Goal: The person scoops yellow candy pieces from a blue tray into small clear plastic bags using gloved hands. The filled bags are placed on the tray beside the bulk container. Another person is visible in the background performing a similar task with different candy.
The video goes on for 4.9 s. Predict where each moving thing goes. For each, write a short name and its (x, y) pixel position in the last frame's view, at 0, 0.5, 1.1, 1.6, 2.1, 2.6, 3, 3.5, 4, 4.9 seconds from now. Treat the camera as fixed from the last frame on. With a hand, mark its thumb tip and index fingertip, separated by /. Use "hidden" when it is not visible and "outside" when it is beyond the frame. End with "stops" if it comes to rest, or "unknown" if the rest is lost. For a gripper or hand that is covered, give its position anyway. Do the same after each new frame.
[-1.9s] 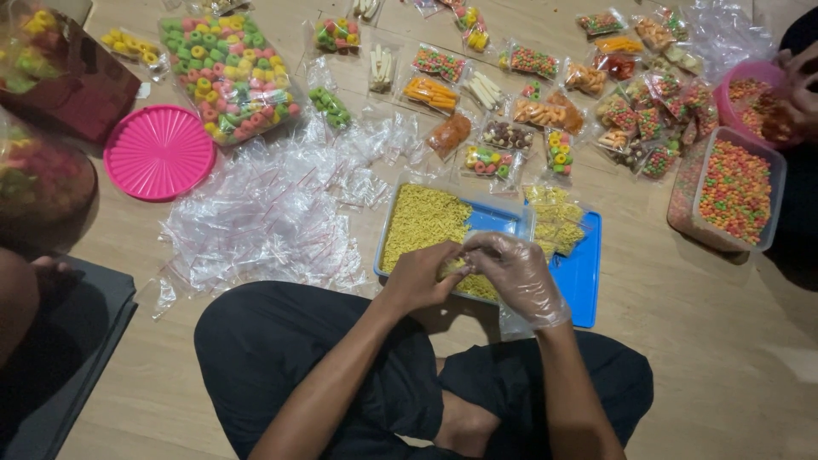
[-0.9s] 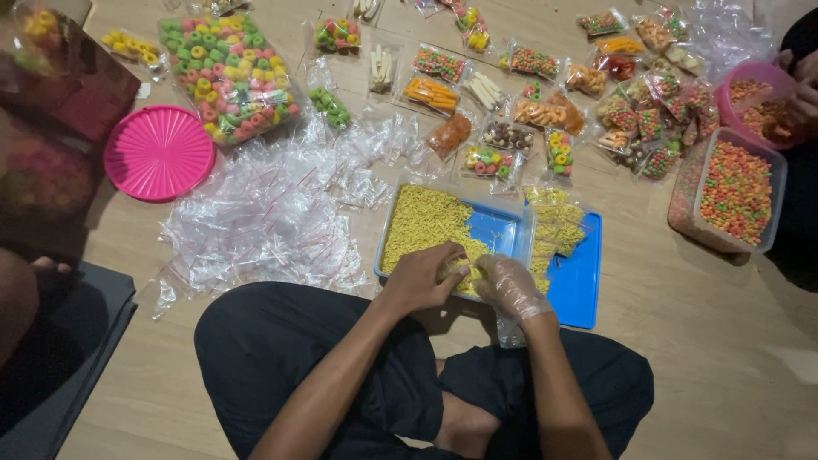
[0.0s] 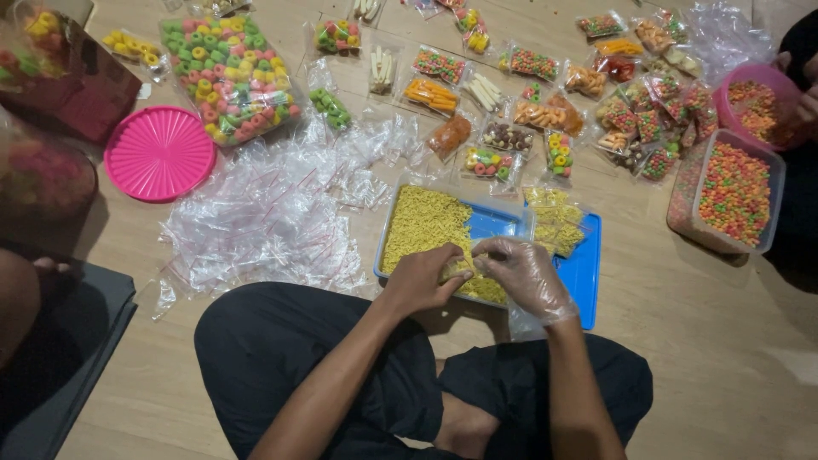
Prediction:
right hand: (475, 265)/(468, 249) (463, 267)/(460, 254) (468, 254)/(458, 244) (483, 263)/(475, 249) (468, 268)/(472, 253) (472, 275)/(475, 268) (480, 278)/(480, 272) (477, 266)/(476, 250) (465, 266)/(459, 251) (463, 261)/(462, 253)

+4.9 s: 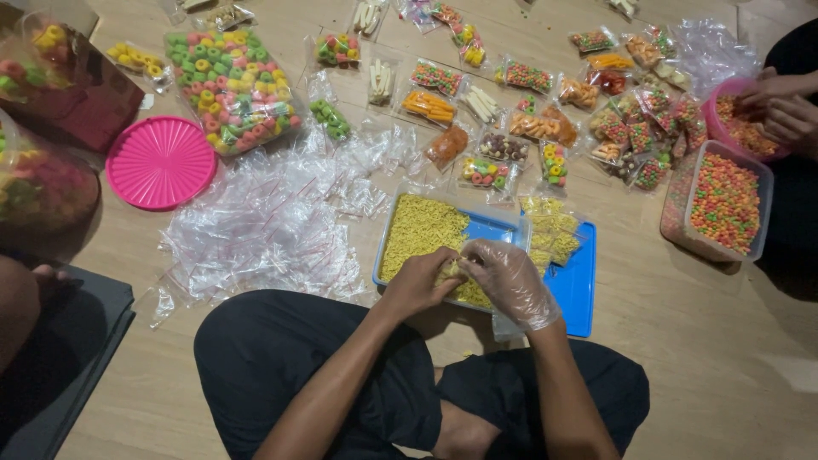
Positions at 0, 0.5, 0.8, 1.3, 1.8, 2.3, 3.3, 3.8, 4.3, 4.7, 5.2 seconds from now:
small clear bag of yellow candy: (454, 270) (448, 269) (443, 278) (446, 270) (448, 267) (451, 265) (451, 260) (449, 263) stops
left hand: (461, 285)/(461, 262) (460, 282)/(462, 261) (458, 287)/(466, 258) (462, 287)/(463, 260) (465, 285)/(467, 255) (465, 284)/(463, 251) (457, 277)/(461, 262) (456, 274)/(459, 262) (460, 265)/(462, 246) (459, 256)/(444, 243) (456, 263)/(447, 242)
right hand: (460, 266)/(458, 257) (461, 260)/(454, 254) (450, 276)/(443, 266) (461, 266)/(454, 254) (461, 264)/(457, 252) (469, 261)/(460, 253) (466, 263)/(462, 256) (460, 267)/(454, 257) (488, 243)/(480, 233) (455, 268)/(461, 256) (469, 275)/(468, 271)

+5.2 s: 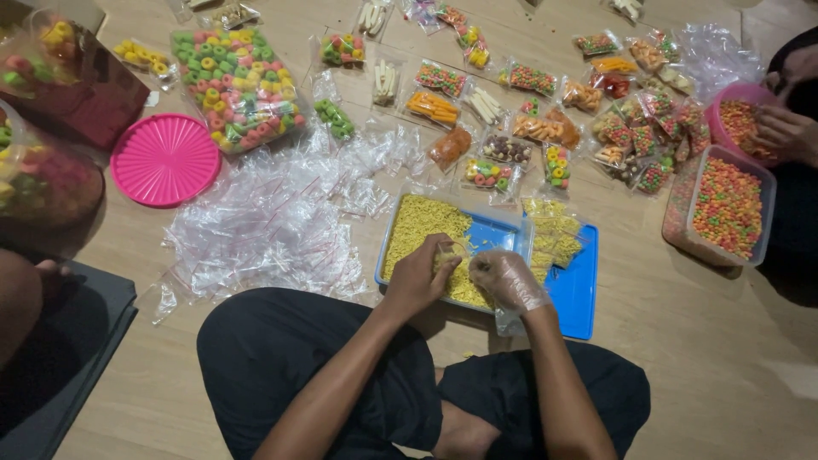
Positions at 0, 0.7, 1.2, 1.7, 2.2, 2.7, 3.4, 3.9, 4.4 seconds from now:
left hand: (458, 263)/(450, 241) (467, 273)/(460, 251) (467, 272)/(459, 248) (461, 258)/(455, 245) (457, 252)/(447, 238) (457, 256)/(449, 241) (464, 268)/(456, 246) (466, 277)/(462, 250) (462, 271)/(460, 242)
right hand: (471, 275)/(470, 271) (469, 253)/(469, 240) (474, 252)/(458, 242) (493, 238)/(481, 230) (471, 242)/(466, 231) (467, 275)/(465, 262) (480, 257)/(480, 247) (462, 257)/(462, 246) (472, 255)/(459, 243)

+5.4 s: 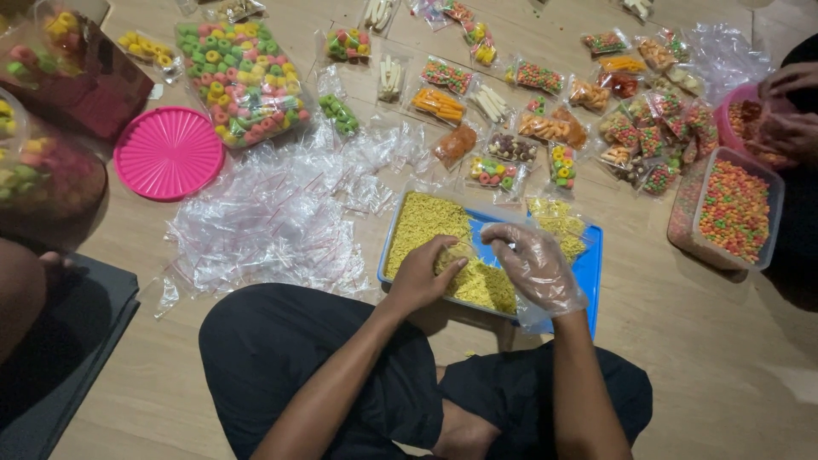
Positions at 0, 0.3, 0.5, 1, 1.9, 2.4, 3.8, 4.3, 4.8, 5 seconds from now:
right hand: (495, 242)/(480, 235) (496, 254)/(487, 248) (477, 272)/(476, 258) (482, 280)/(472, 264) (473, 260)/(462, 243) (473, 253)/(465, 245) (479, 276)/(474, 267) (479, 273)/(475, 263) (488, 263)/(487, 249) (483, 258)/(483, 244)

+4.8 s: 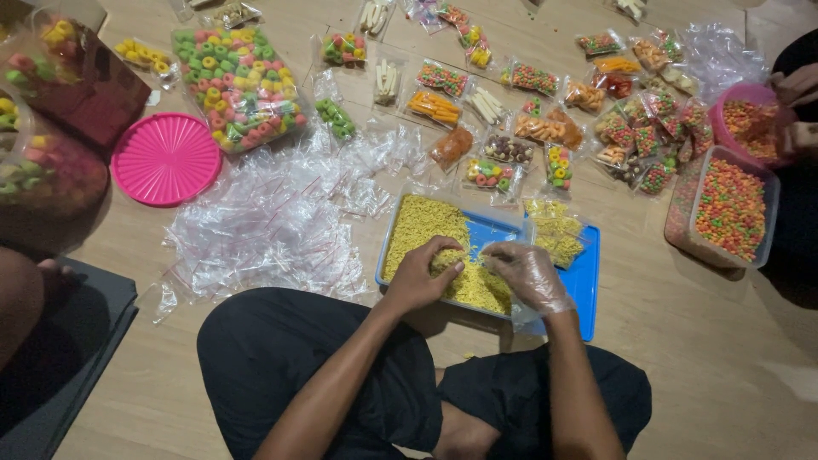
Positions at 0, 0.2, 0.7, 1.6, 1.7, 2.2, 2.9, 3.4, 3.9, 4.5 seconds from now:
left hand: (462, 266)/(460, 247) (463, 273)/(463, 253) (468, 278)/(464, 254) (465, 273)/(460, 253) (463, 272)/(460, 252) (469, 271)/(464, 254) (465, 262)/(463, 245) (467, 266)/(465, 246) (466, 273)/(465, 253) (466, 286)/(469, 255)
right hand: (485, 264)/(483, 250) (479, 259)/(479, 246) (463, 254)/(459, 245) (465, 255)/(456, 247) (468, 256)/(460, 246) (463, 255)/(456, 246) (485, 252)/(468, 241) (484, 260)/(466, 246) (474, 260)/(473, 245) (478, 258)/(478, 256)

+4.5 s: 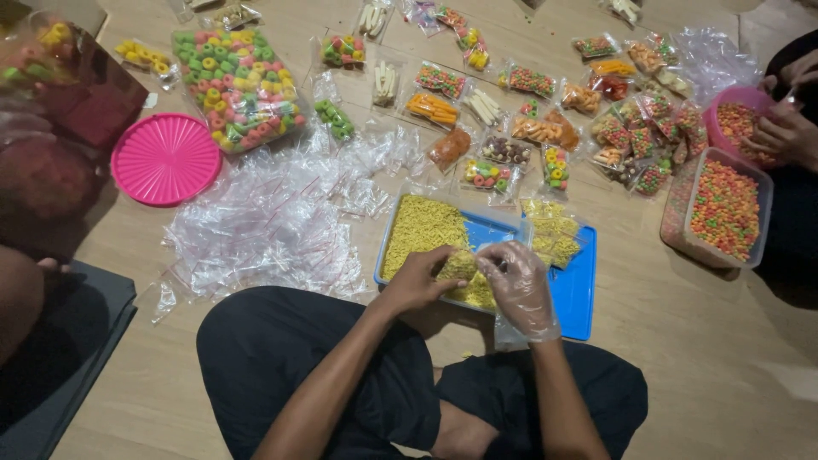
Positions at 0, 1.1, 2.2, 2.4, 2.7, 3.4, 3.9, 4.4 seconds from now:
small clear bag of yellow candy: (460, 266) (568, 255) stops
left hand: (463, 287)/(467, 256) (460, 269)/(461, 252) (454, 271)/(456, 257) (446, 266)/(451, 254) (379, 231)/(386, 217) (368, 238)/(372, 228) (372, 239)/(372, 232) (370, 220)/(372, 206)
right hand: (475, 259)/(476, 257) (568, 260)/(569, 257) (546, 270)/(568, 261) (553, 278)/(578, 266) (573, 281)/(589, 271) (555, 282)/(561, 269) (555, 275)/(557, 261) (541, 273)/(541, 262)

